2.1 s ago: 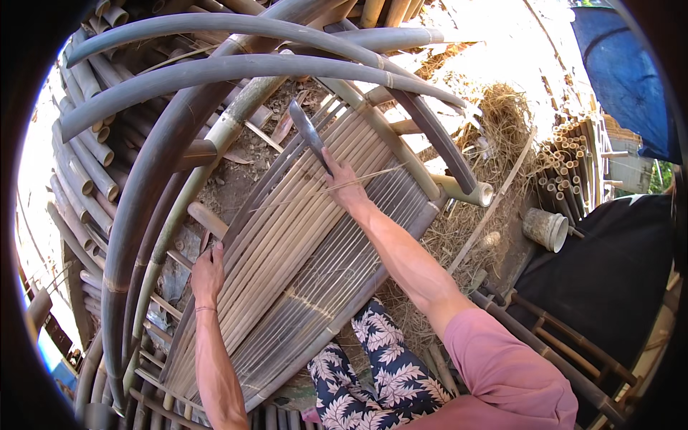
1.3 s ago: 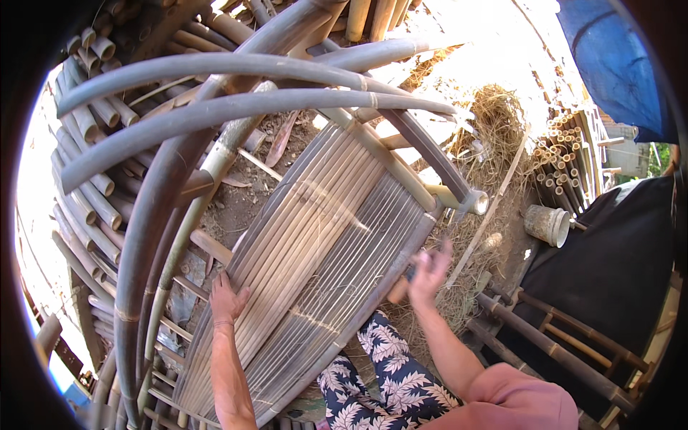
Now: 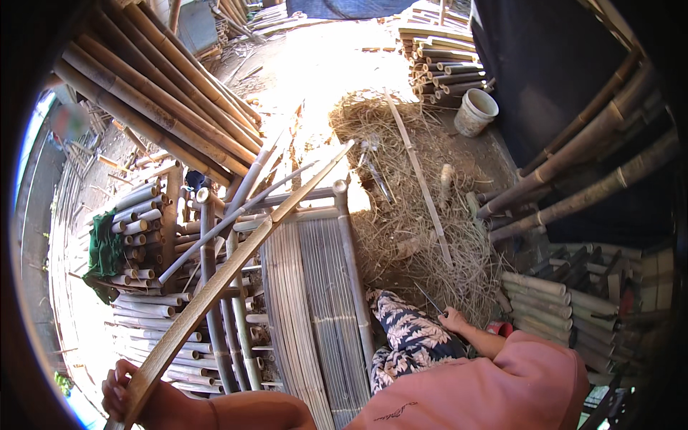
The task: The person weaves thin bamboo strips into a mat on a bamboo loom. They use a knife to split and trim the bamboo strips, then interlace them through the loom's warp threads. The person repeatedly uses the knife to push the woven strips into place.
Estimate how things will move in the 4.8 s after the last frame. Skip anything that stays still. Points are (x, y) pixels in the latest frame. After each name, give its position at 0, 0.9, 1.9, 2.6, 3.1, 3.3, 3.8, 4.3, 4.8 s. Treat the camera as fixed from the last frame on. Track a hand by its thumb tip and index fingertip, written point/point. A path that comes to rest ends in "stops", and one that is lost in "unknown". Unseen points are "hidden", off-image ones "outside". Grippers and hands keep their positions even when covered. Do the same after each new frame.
long knife with wooden handle: (434, 305) (534, 300) (606, 269) (616, 229) (600, 228) (613, 202) (557, 162) (611, 160) (611, 149)
long bamboo slat: (242, 256) (579, 254) (611, 256) (633, 244) (600, 221) (595, 210) (597, 164) (592, 153) (577, 149)
thin pale bamboo strip: hidden hidden hidden hidden hidden hidden (625, 110) (611, 105) (589, 138)
left hand: outside/(122, 419) (580, 235)/(600, 211) (608, 252)/(618, 243) (654, 219)/(652, 195) (627, 208)/(622, 177) (631, 186)/(624, 155) (612, 152)/(606, 107) (629, 80)/(615, 72) (621, 72)/(609, 61)
right hand: (438, 317)/(446, 314) (528, 331)/(533, 309) (601, 300)/(598, 287) (616, 250)/(604, 247) (600, 251)/(590, 245) (610, 224)/(610, 222) (554, 186)/(547, 190) (607, 192)/(602, 184) (608, 164)/(601, 174)

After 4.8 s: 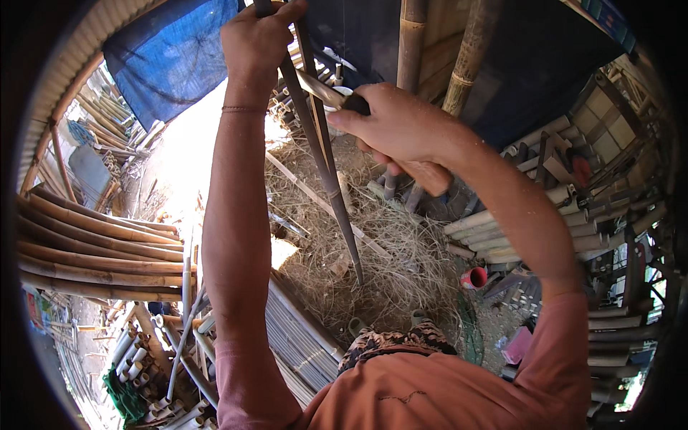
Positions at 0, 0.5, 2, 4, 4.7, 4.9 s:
long knife with wooden handle: (333, 98) (358, 222) (369, 276) (405, 253) (416, 255) (412, 245)
long bamboo slat: (310, 131) (330, 159) (317, 224) (313, 414) (258, 312) (291, 234)
thin pale bamboo strip: (317, 107) (350, 149) (292, 243) hidden (278, 342) hidden
left hand: (296, 8)/(287, 11) (345, 111)/(334, 103) (342, 235)/(339, 236) outside (175, 356)/(204, 358) (236, 238)/(255, 251)
right hand: (328, 121)/(352, 128) (355, 229)/(365, 232) (383, 298)/(386, 300) (415, 262)/(419, 260) (419, 268)/(425, 270) (418, 261)/(422, 261)

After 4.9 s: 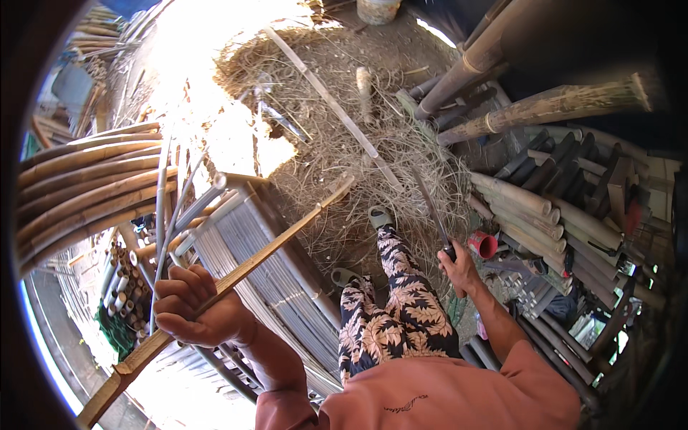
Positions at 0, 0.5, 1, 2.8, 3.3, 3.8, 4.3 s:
long knife with wooden handle: (439, 224) (382, 170) (326, 185) (340, 157) (346, 160) (385, 188) (451, 246)
long bamboo slat: (247, 267) (299, 167) (317, 161) hidden hidden (309, 157) (158, 195)
left hand: (149, 321)/(188, 316) (187, 196)/(225, 206) (260, 177)/(279, 187) unknown
right hand: (440, 252)/(443, 248) (398, 196)/(401, 187) (355, 194)/(364, 192) (352, 170)/(356, 168) (356, 173)/(359, 172) (381, 193)/(384, 197) (446, 253)/(453, 257)

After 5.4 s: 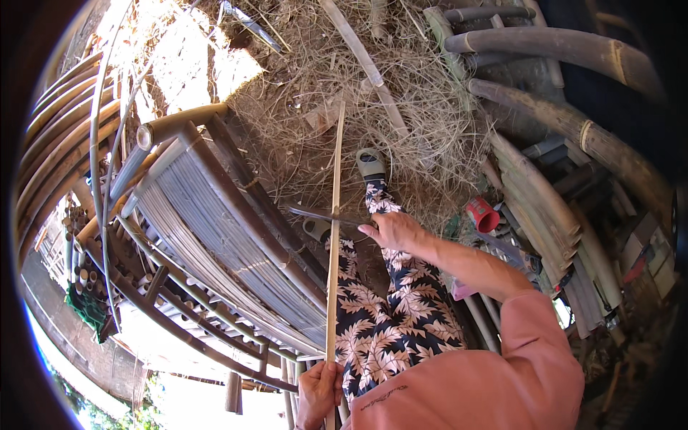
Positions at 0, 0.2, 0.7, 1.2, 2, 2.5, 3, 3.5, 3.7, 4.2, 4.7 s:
long knife with wooden handle: (342, 219) (323, 268) (333, 312) (275, 272) outside outside outside hidden hidden outside outside
long bamboo slat: (334, 263) (335, 260) (337, 277) (303, 339) outside outside outside (267, 400) (217, 416) outside outside
left hand: (332, 364)/(344, 373) (334, 363)/(346, 373) (336, 385)/(349, 394) (335, 427)/(332, 422) outside/(268, 428) outside outside outside/(336, 429) outside/(307, 426) outside outside
right hand: (359, 242)/(381, 238) (357, 276)/(373, 266) (365, 302)/(367, 280) (293, 340)/(306, 308) outside outside outside unknown

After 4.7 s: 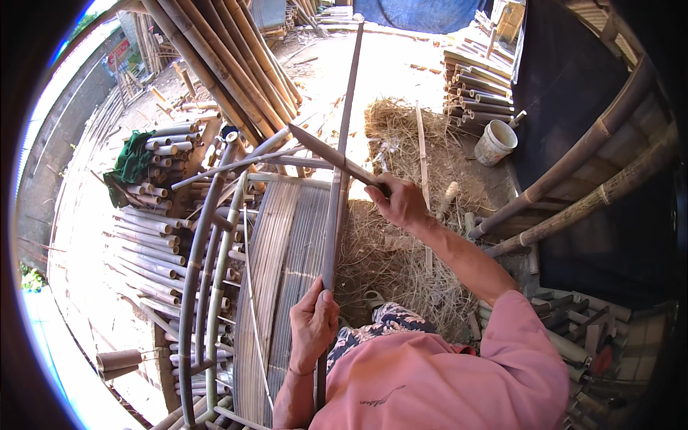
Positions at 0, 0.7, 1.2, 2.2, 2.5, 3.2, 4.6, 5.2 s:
long knife with wooden handle: (342, 162) (432, 81) (335, 166) (377, 116) (461, 77) (356, 190) (398, 268) (393, 256)
long bamboo slat: (335, 199) (369, 211) (317, 195) (363, 213) (382, 240) (362, 210) (425, 227) (441, 213)
left hand: (329, 291)/(330, 275) (317, 371)/(324, 365) (305, 268)/(314, 253) (327, 341)/(343, 327) (311, 403)/(329, 394) (344, 295)/(349, 285) (386, 335)/(375, 342) (372, 367)/(363, 364)
right hand: (367, 190)/(380, 194) (443, 101)/(455, 119) (362, 192)/(371, 192) (399, 139)/(414, 145) (464, 90)/(469, 112) (380, 211)/(394, 202) (388, 287)/(384, 289) (382, 274)/(380, 264)

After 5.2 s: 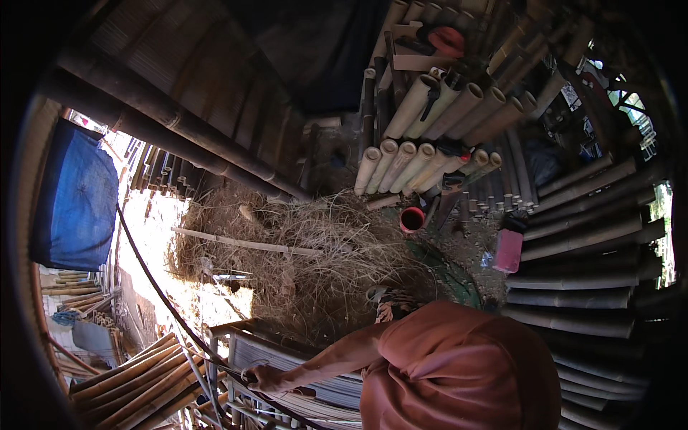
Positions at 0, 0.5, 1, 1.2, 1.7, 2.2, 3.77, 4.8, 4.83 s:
long knife with wooden handle: (239, 375) (215, 411) outside outside outside (201, 410) outside outside outside
long bamboo slat: (199, 342) (272, 424) outside outside outside (259, 423) outside stops
left hand: (329, 409)/(335, 406) outside outside outside outside outside outside outside outside
right hand: (249, 389)/(246, 383) (239, 414)/(226, 393) outside outside outside/(234, 412) (208, 410)/(209, 388) outside/(237, 415) outside outside

